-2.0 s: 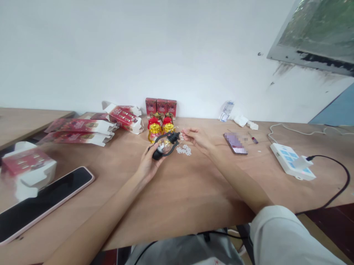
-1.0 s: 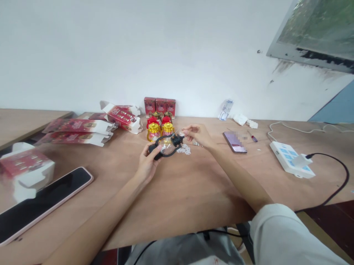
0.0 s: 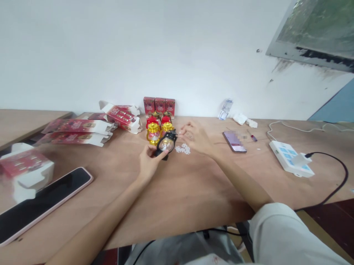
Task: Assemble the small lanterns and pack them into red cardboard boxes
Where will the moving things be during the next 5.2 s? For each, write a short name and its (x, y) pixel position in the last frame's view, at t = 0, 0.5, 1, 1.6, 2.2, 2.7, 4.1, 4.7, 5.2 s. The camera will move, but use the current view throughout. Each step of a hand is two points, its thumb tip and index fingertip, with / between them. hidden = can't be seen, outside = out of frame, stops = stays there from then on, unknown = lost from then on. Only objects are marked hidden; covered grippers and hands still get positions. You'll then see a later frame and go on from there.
small black lantern: (166, 145) (171, 151) (182, 162) (183, 167) (183, 165) (184, 165) (189, 161) (187, 164) (199, 156)
left hand: (169, 151)/(158, 150) (170, 161)/(159, 155) (122, 176)/(112, 166) (145, 189)/(142, 175) (151, 181)/(149, 168) (62, 203)/(49, 197) (183, 175)/(182, 177) (178, 178)/(177, 176) outside/(33, 164)
right hand: (180, 137)/(182, 138) (182, 161)/(172, 129) (181, 162)/(181, 142) (183, 172)/(189, 146) (181, 175)/(182, 159) (180, 175)/(182, 159) (183, 173)/(189, 161) (182, 176)/(185, 159) (192, 161)/(198, 150)

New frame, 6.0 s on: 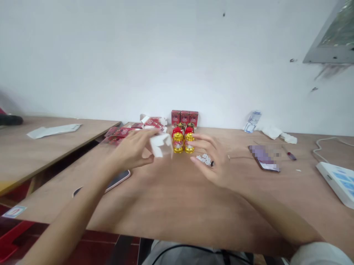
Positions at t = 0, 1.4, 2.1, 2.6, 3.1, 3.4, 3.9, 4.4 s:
red cardboard box with white flaps: (157, 145) (198, 128) (205, 138) (203, 141) (201, 138) (198, 133) (197, 131) (200, 134)
left hand: (151, 153)/(158, 131) (197, 139)/(211, 126) (204, 156)/(220, 145) (199, 149)/(217, 138) (198, 146)/(212, 133) (195, 141)/(208, 129) (200, 144)/(208, 125) (203, 148)/(216, 137)
right hand: (197, 158)/(190, 145) (211, 127)/(214, 117) (216, 125)/(211, 121) (212, 127)/(206, 124) (210, 127)/(206, 123) (209, 133)/(206, 126) (211, 132)/(206, 123) (216, 121)/(211, 120)

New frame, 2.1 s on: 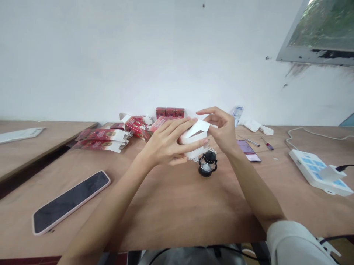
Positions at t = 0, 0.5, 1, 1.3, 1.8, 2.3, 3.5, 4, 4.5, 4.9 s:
red cardboard box with white flaps: (189, 137) (187, 140) (184, 137) (182, 132) (179, 130) (183, 133) (181, 129) (183, 133) (187, 132) (187, 132)
left hand: (190, 155)/(205, 143) (184, 149)/(201, 136) (183, 145)/(196, 131) (180, 141)/(193, 127) (185, 143)/(191, 123) (188, 148)/(200, 135) (185, 142)/(189, 137) (190, 141)/(192, 138) (192, 140)/(193, 133) (192, 139)/(194, 126)
right hand: (200, 123)/(195, 118) (196, 125)/(190, 122) (194, 124)/(190, 120) (193, 131)/(191, 124) (194, 130)/(190, 121) (199, 118)/(195, 117) (204, 116)/(193, 114) (194, 131)/(194, 123) stops

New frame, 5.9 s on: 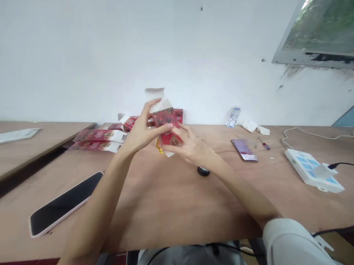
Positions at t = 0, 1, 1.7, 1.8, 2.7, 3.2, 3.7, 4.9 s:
small black lantern: (204, 169) (205, 130) (194, 131) (193, 132) hidden hidden hidden hidden
red cardboard box with white flaps: (166, 127) (176, 148) (186, 157) (186, 158) (189, 149) (189, 146) (188, 136) (184, 117)
left hand: (170, 126)/(162, 103) (186, 153)/(177, 131) (194, 152)/(181, 135) (195, 152)/(181, 134) (192, 150)/(198, 131) (193, 145)/(185, 124) (183, 130)/(171, 112) (106, 103)/(84, 91)
right hand: (177, 150)/(163, 145) (218, 120)/(216, 109) (186, 134)/(190, 123) (188, 134)/(189, 128) (195, 129)/(198, 106) (199, 128)/(192, 125) (194, 135)/(190, 112) (191, 118)/(187, 113)

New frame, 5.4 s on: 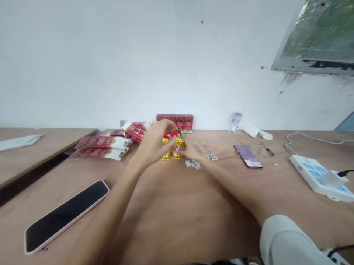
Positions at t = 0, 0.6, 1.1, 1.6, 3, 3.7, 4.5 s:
small gold lantern: (178, 148) (191, 155) (173, 172) (181, 179) stops
left hand: (173, 137)/(176, 131) (188, 154)/(195, 143) (180, 174)/(177, 162) (183, 181)/(183, 169) stops
right hand: (175, 153)/(177, 145) (202, 137)/(194, 147) (214, 159)/(212, 160) (206, 165)/(206, 166) (220, 158)/(218, 159) (213, 161)/(213, 163) (188, 181)/(186, 181)

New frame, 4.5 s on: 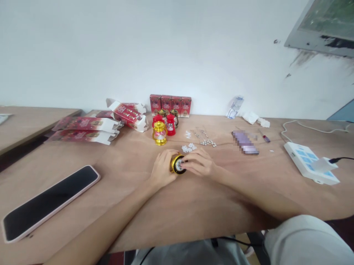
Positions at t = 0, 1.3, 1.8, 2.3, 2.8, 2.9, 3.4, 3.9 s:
small gold lantern: (178, 164) (179, 164) (178, 165) (177, 162) (174, 155) (175, 153) (174, 161) (175, 160)
small white battery cover: hidden hidden hidden hidden hidden (194, 152) (185, 161) (182, 163)
left hand: (177, 168)/(179, 157) (177, 168)/(179, 156) (178, 167)/(179, 157) (179, 166)/(178, 153) (176, 162)/(174, 146) (179, 162)/(174, 144) (180, 163)/(173, 154) (181, 163)/(174, 153)
right hand: (185, 167)/(182, 168) (188, 163)/(186, 163) (185, 172)/(180, 169) (194, 153)/(191, 148) (194, 149)/(192, 149) (196, 149)/(193, 148) (188, 166)/(186, 166) (184, 169)/(184, 170)

